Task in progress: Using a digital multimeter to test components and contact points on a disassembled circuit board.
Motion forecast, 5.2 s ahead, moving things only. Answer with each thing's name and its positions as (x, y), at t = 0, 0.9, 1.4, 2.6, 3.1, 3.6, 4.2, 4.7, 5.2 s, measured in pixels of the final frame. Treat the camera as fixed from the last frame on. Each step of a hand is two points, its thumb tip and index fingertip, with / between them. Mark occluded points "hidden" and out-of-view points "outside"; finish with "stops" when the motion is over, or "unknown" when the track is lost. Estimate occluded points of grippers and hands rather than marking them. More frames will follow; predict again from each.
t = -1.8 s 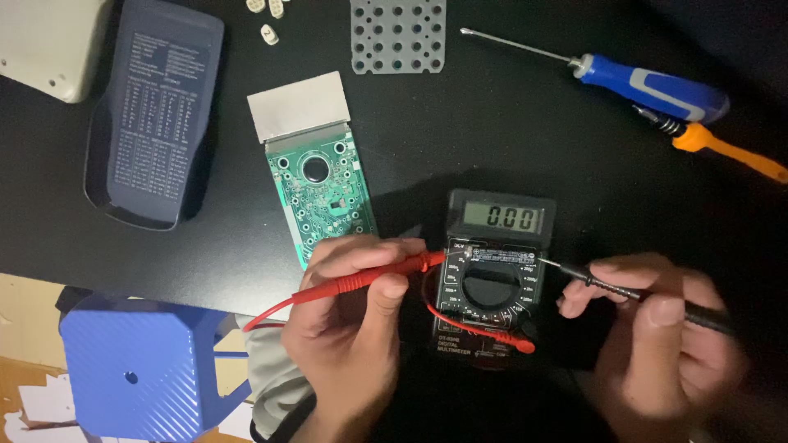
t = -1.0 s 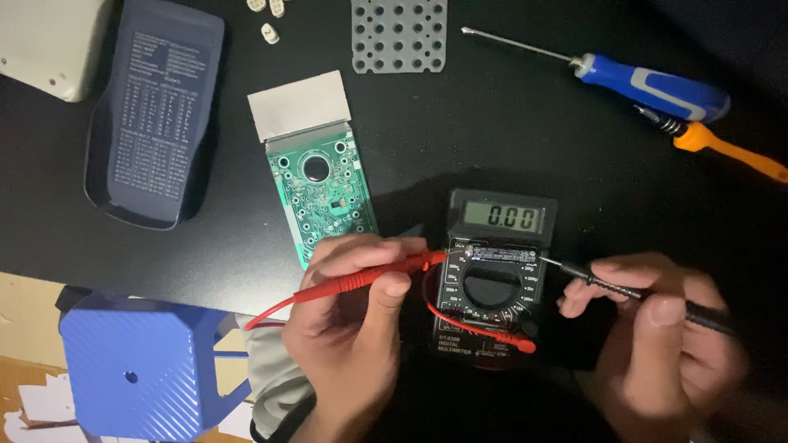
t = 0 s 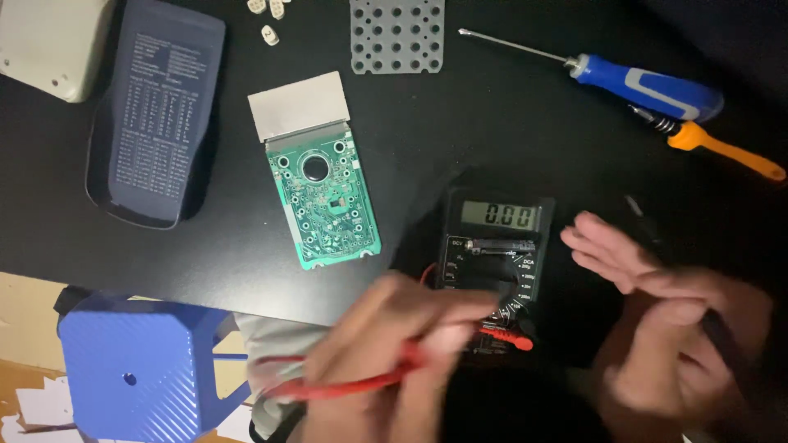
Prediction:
red test probe: (412, 354) (507, 345) (497, 363) (340, 300) (346, 299) (353, 290) (359, 288) stops
black test probe: (689, 289) (612, 281) (607, 284) hidden hidden (647, 292) (637, 290) stops
small black AAA battery: (500, 246) (524, 243) (526, 245) (496, 255) stops
left hand: (461, 324)/(492, 301) (504, 301)/(509, 295) (498, 307)/(509, 304) (358, 284)/(366, 257) (381, 284)/(377, 256) (409, 276)/(357, 245) (416, 271)/(371, 248) (418, 273)/(380, 249) (416, 274)/(380, 253)
right hand: (636, 274)/(580, 227) (539, 284)/(578, 297) (546, 277)/(564, 295) unknown

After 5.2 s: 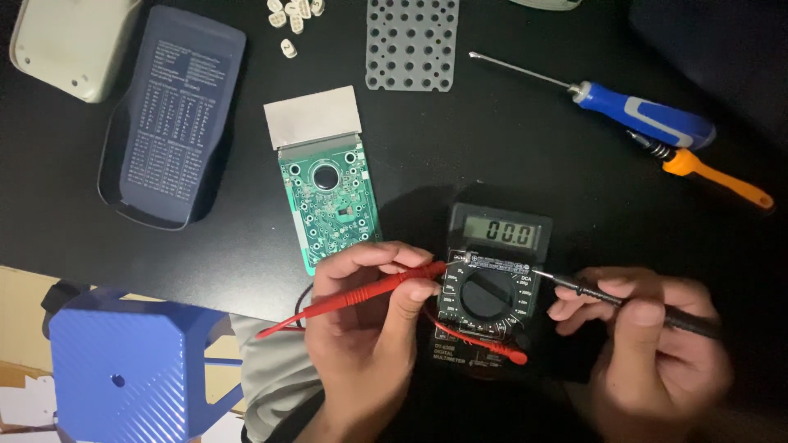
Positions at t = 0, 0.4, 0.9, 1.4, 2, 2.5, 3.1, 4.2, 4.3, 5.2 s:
red test probe: (367, 290) (365, 289) (366, 290) (366, 291) (365, 291) outside outside (356, 299) (357, 291) (366, 278)
black test probe: (628, 304) (627, 303) (628, 304) (627, 305) (631, 304) (603, 356) (553, 327) (651, 317) (644, 309) (625, 302)
left hand: (422, 280)/(388, 258) (416, 278)/(383, 255) (420, 278)/(388, 258) (420, 279)/(388, 259) (416, 278)/(387, 260) (373, 424)/(392, 418) (417, 441)/(443, 431) (339, 306)/(384, 269) (338, 297)/(377, 264) (353, 278)/(379, 253)
right hand: (639, 293)/(611, 287) (643, 296)/(612, 289) (641, 296)/(615, 288) (641, 296)/(610, 288) (654, 300)/(624, 289) (496, 334)/(535, 355) (460, 283)/(501, 362) (680, 319)/(634, 303) (675, 312)/(629, 298) (637, 294)/(605, 284)

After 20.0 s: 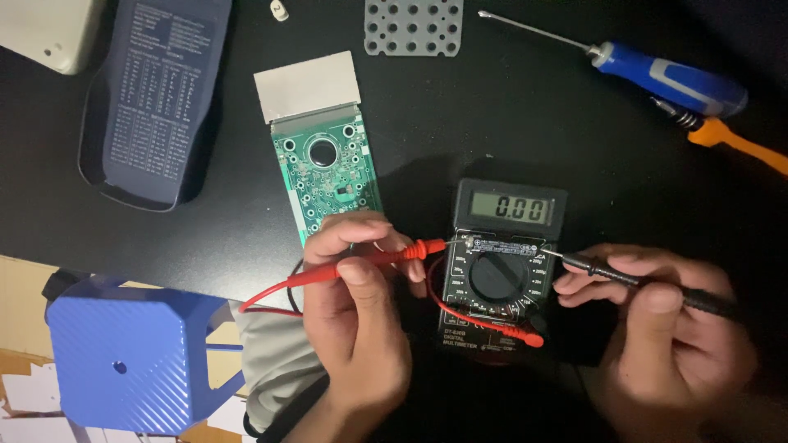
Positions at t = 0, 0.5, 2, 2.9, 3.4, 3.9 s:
red test probe: (366, 263) (349, 265) (364, 396) (369, 396) (353, 360) (351, 248)
black test probe: (642, 283) (665, 278) (593, 319) (599, 322) (624, 293) (642, 272)
left hand: (351, 260)/(380, 237) (323, 270)/(356, 242) (380, 392)/(433, 391) (385, 394)/(438, 393) (313, 362)/(380, 343) (318, 246)/(355, 213)
right hand: (652, 284)/(623, 265) (706, 290)/(676, 263) (480, 254)/(514, 368) (482, 266)/(529, 358) (739, 363)/(665, 287) (717, 268)/(658, 269)

